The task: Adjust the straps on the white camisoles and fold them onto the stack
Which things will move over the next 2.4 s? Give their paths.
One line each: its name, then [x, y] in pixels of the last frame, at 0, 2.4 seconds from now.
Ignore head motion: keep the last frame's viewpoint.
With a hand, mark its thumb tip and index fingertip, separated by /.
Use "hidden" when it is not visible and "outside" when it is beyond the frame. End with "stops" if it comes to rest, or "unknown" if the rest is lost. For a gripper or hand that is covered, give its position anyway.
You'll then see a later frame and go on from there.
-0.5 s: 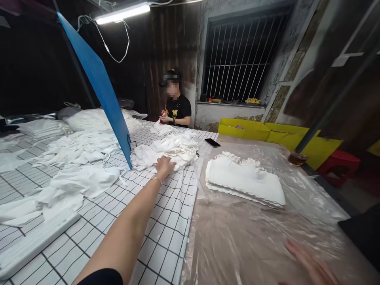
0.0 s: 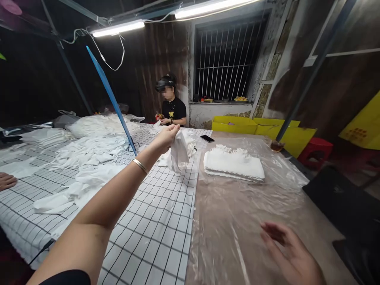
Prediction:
white camisole with scalloped hem: [179, 152] [282, 269]
left hand: [181, 125]/[178, 132] [256, 257]/[252, 229]
right hand: [263, 234]/[265, 227] [276, 212]/[261, 223]

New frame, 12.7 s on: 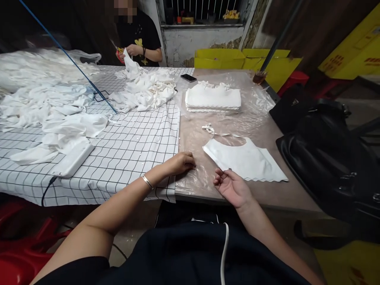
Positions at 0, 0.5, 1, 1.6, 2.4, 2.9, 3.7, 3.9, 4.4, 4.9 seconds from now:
white camisole with scalloped hem: [245, 161] [230, 165] [213, 167] [215, 168] [215, 168] [216, 169] [216, 168] [216, 168] [217, 169] [214, 165]
right hand: [221, 170]/[223, 169] [191, 176]/[190, 177] [249, 179]/[258, 184] [254, 179]/[258, 185] [245, 183]/[237, 170] [212, 130]/[211, 133] [200, 121]/[200, 119] [206, 113]/[203, 112] [214, 89]/[213, 87] [206, 110]/[203, 113]

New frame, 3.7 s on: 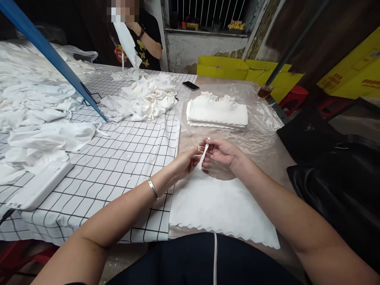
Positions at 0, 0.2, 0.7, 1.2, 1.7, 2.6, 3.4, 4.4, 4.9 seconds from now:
white camisole with scalloped hem: [221, 203] [221, 204] [222, 203] [220, 205] [220, 204] [231, 199] [218, 207] [219, 213] [221, 212]
right hand: [204, 142]/[204, 141] [211, 133]/[208, 132] [222, 106]/[221, 105] [215, 138]/[210, 139] [217, 169]/[226, 175] [212, 218]/[221, 221] [211, 202]/[207, 203] [210, 192]/[215, 185] [214, 186]/[216, 178]

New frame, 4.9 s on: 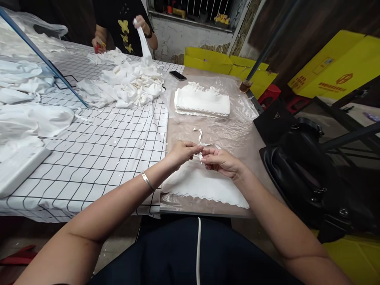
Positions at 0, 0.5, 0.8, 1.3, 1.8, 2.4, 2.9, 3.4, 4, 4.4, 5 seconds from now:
white camisole with scalloped hem: [206, 183] [203, 181] [203, 179] [205, 180] [205, 182] [205, 181] [205, 179] [206, 178] [207, 177] [207, 177] [202, 173]
left hand: [205, 147]/[201, 154] [196, 148]/[192, 152] [196, 149]/[195, 151] [192, 166]/[188, 166] [191, 166]/[188, 168] [192, 188]/[194, 174] [192, 203]/[195, 183] [199, 207]/[204, 189] [197, 209]/[205, 193] [197, 209]/[205, 192] [224, 216]/[232, 196]
right hand: [200, 161]/[202, 156] [195, 148]/[197, 147] [198, 135]/[203, 135] [193, 156]/[199, 151] [192, 163]/[195, 160] [190, 152]/[189, 149] [181, 133]/[181, 137] [183, 129]/[187, 130] [178, 130]/[183, 129] [185, 120]/[191, 123] [209, 135]/[211, 135]

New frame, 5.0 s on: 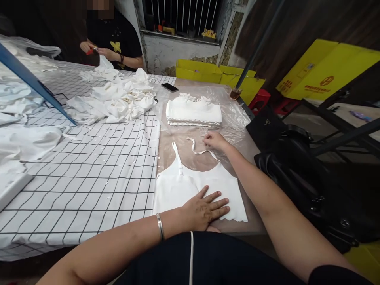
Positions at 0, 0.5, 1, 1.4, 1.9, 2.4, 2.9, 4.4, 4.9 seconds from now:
white camisole with scalloped hem: [198, 187] [195, 185] [196, 186] [198, 186] [195, 191] [199, 191] [198, 192] [204, 194] [201, 194]
left hand: [222, 234]/[230, 210] [235, 231]/[243, 210] [236, 232]/[242, 210] [225, 168]/[241, 183] [237, 177]/[247, 177] [223, 167]/[231, 170] [230, 170]/[235, 173] [228, 165]/[220, 163] [217, 185]/[214, 185]
right hand: [202, 145]/[204, 145] [210, 150]/[212, 148] [222, 121]/[220, 122] [248, 190]/[234, 181] [243, 201]/[232, 198] [242, 244]/[236, 236] [230, 189]/[226, 195] [234, 137]/[239, 140] [226, 166]/[226, 167]

